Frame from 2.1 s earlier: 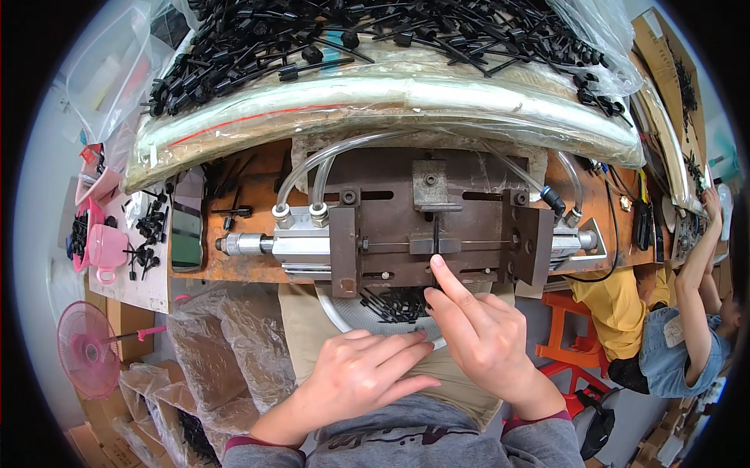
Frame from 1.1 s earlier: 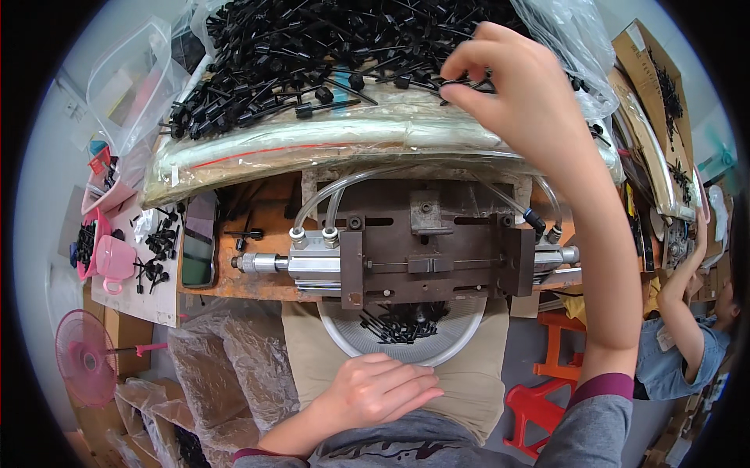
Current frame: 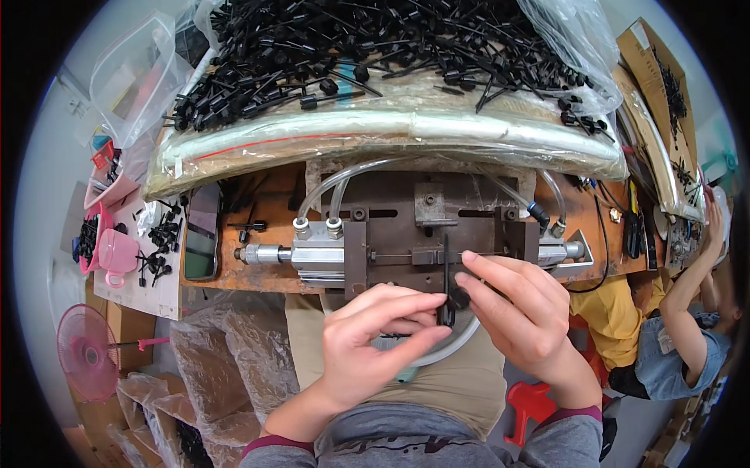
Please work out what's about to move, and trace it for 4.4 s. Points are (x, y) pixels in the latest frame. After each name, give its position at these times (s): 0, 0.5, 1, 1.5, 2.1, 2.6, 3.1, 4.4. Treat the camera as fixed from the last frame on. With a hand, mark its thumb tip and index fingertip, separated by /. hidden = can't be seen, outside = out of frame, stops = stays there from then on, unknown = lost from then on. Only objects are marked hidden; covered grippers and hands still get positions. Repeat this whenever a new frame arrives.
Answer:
black plastic stem with knob: (446, 287) (437, 288) (436, 251) (414, 292) (408, 313) (413, 331) (339, 341) (425, 321)
black plastic stem with knob: (459, 297) (457, 281) (503, 286) (442, 262) (435, 253) hidden hidden hidden
left hand: (435, 330)/(439, 289) (433, 337)/(449, 315) (427, 318)/(435, 295) (410, 339)/(418, 319) (408, 362)/(405, 341) (396, 384)/(394, 367) (354, 375)/(335, 361) (408, 374)/(413, 351)
right hand: (473, 299)/(471, 273) (458, 342)/(455, 299) (473, 335)/(487, 309) (443, 322)/(447, 303) (444, 314)/(440, 297) (430, 216)/(403, 214) (171, 8)/outside (445, 267)/(429, 280)

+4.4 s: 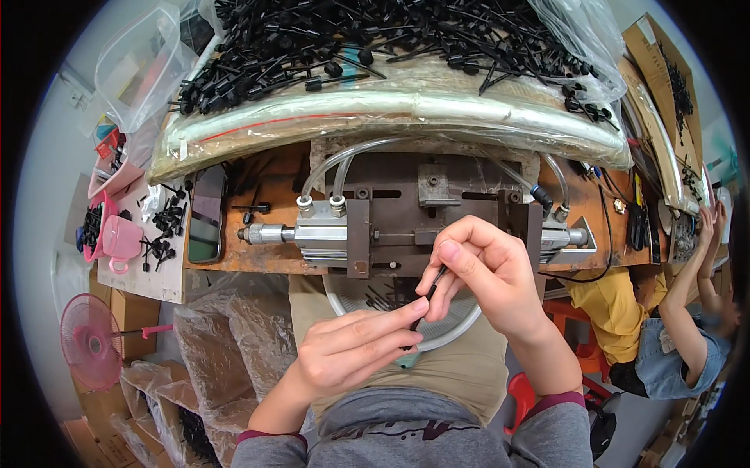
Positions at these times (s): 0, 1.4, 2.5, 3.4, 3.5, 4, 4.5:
black plastic stem with knob: (427, 301) (437, 231) (435, 234) (436, 228) (437, 227) hidden hidden
black plastic stem with knob: hidden hidden hidden hidden hidden (434, 285) (434, 266)
black plastic stem with knob: hidden hidden hidden (509, 8) (527, 3) (439, 233) (492, 242)
black plastic stem with knob: hidden hidden hidden hidden hidden (476, 337) (550, 290)
left hand: (409, 356)/(414, 331) (433, 297)/(436, 280) (436, 309)/(439, 288) (432, 294)/(433, 278) (433, 295)/(434, 279) (444, 306)/(430, 248) (420, 301)/(429, 290)
right hand: (447, 246)/(431, 259) (501, 79)/(490, 69) (470, 42)/(472, 21) (501, 34)/(501, 26) (510, 11)/(510, 13) (453, 313)/(447, 276) (503, 273)/(513, 261)

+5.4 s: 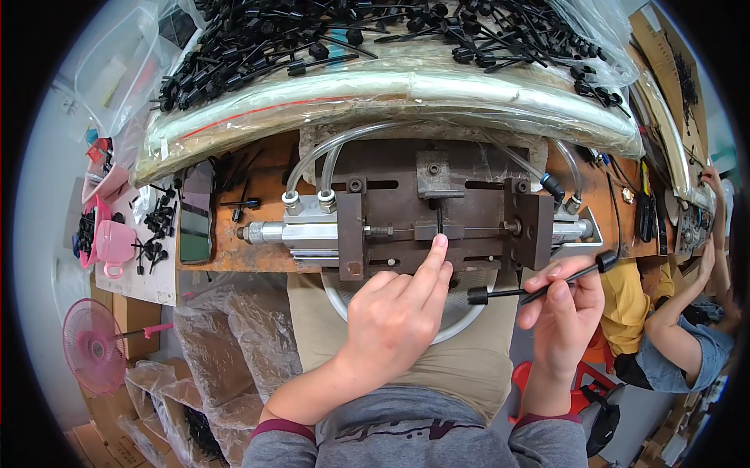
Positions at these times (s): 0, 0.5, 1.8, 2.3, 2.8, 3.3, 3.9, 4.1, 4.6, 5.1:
black plastic stem with knob: (502, 294) (439, 257) hidden hidden hidden hidden hidden hidden hidden hidden
black plastic stem with knob: (577, 276) (590, 277) (438, 227) (443, 250) hidden hidden hidden hidden hidden hidden
bunch of black plastic stems: hidden hidden hidden (518, 46) (495, 43) (485, 35) (476, 45) (466, 37) (529, 0) (514, 210)
left hand: (435, 293)/(442, 266) (439, 326)/(438, 302) (429, 382)/(423, 349) (436, 392)/(424, 367) (431, 393)/(419, 366) (429, 392)/(418, 368) (435, 397)/(439, 360) (435, 398)/(438, 361) (435, 387)/(436, 350) (449, 300)/(450, 254)
right hand: (554, 284)/(552, 270) (567, 270)/(565, 242) (443, 293)/(443, 278) (532, 60)/(508, 18) (521, 69)/(489, 31) (509, 57)/(498, 30) (496, 61)/(497, 36) (493, 53)/(493, 35) outside (473, 215)/(473, 212)

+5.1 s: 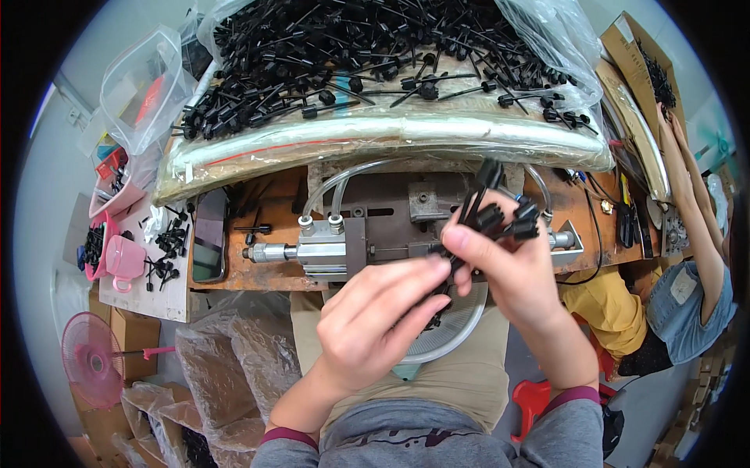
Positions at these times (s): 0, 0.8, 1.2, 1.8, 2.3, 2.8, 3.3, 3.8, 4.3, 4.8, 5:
bunch of black plastic stems: (483, 222) (530, 217) (534, 242) (496, 269) (547, 277) (491, 316) (511, 301) (500, 303) (496, 311) (511, 309) (497, 307)
black plastic stem with knob: hidden (429, 272) (428, 246) (430, 261) hidden hidden hidden hidden hidden hidden hidden
black plastic stem with knob: hidden hidden hidden hidden hidden (465, 334) (428, 250) (428, 245) hidden hidden hidden
black plastic stem with knob: hidden hidden hidden hidden hidden hidden hidden hidden (434, 266) (427, 245) (428, 260)
left hand: (438, 302)/(434, 259) (430, 343)/(433, 318) (430, 305)/(431, 285) (446, 343)/(460, 320) (424, 308)/(430, 288) (457, 350)/(461, 319) (427, 309)/(431, 289) (433, 309)/(434, 287) (430, 328)/(438, 300) (425, 308)/(430, 286) (442, 327)/(447, 301)
right hand: (449, 228)/(451, 227) (512, 207)/(512, 200) (529, 228)/(525, 230) (477, 271)/(478, 272) (510, 273)/(514, 259) (480, 296)/(486, 280) (486, 284)/(502, 266) (487, 297)/(493, 285) (480, 300)/(481, 276) (489, 297)/(499, 283) (480, 306)/(478, 276)

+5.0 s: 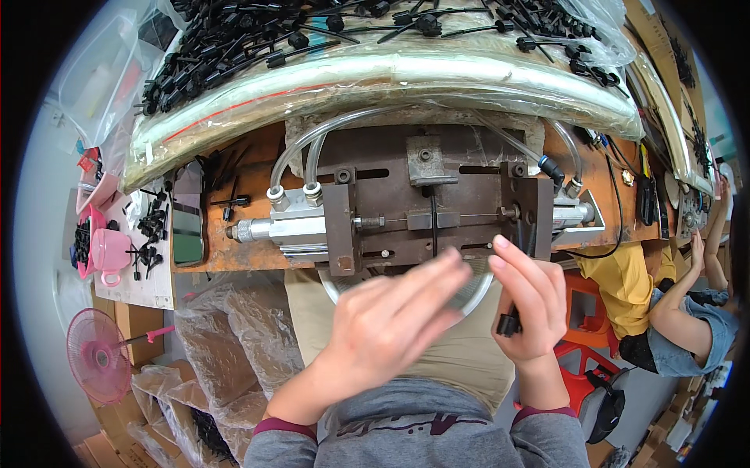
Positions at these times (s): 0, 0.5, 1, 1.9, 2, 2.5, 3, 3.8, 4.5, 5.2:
black plastic stem with knob: hidden (477, 297) (435, 226) (435, 218) (436, 233) hidden hidden hidden hidden hidden
black plastic stem with knob: hidden (504, 312) (537, 284) (463, 253) (462, 249) (434, 213) (439, 254) hidden hidden hidden
bunch of black plastic stems: hidden hidden hidden hidden hidden hidden (427, 21) outside (542, 247) (512, 303)
black plastic stem with knob: hidden hidden hidden hidden hidden hidden hidden hidden (426, 249) (435, 215)
left hand: (450, 313)/(457, 284) (451, 334)/(465, 312) (433, 292)/(441, 269) (429, 288)/(439, 264) (426, 304)/(436, 280) (432, 362)/(434, 330) (432, 376)/(430, 353) (431, 367)/(427, 342) (427, 314)/(430, 285) (439, 289)/(441, 263)
right hand: (495, 288)/(495, 257) (491, 272)/(487, 240) (483, 328)/(526, 258) (464, 302)/(467, 285) (462, 298)/(466, 283) (447, 286)/(444, 270) (468, 23)/outside outside (532, 244)/(540, 218) (485, 313)/(497, 288)

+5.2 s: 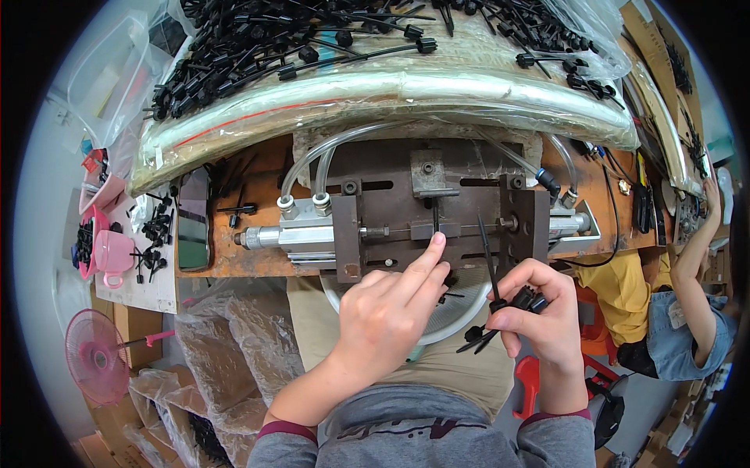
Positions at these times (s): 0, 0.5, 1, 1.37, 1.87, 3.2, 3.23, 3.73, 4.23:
bunch of black plastic stems: (510, 310) (515, 301) (525, 301) (504, 316) (550, 266) hidden hidden hidden hidden
black plastic stem with knob: (490, 267) (435, 254) (436, 225) (437, 246) hidden hidden hidden hidden hidden
black plastic stem with knob: hidden hidden hidden hidden hidden (406, 281) (402, 281) (401, 270) (437, 227)
left hand: (439, 297)/(442, 272) (440, 315)/(439, 292) (437, 297)/(440, 273) (461, 375)/(465, 340) (435, 295)/(440, 273) (406, 344)/(395, 297) (405, 345)/(393, 302) (409, 334)/(403, 298) (434, 295)/(437, 275)
right hand: (485, 319)/(496, 296) (493, 308)/(496, 287) (543, 296)/(541, 280) (535, 288)/(531, 272) (561, 277)/(557, 259) (447, 300)/(437, 273) (446, 297)/(438, 271) (460, 272)/(461, 241) (517, 65)/(544, 56)

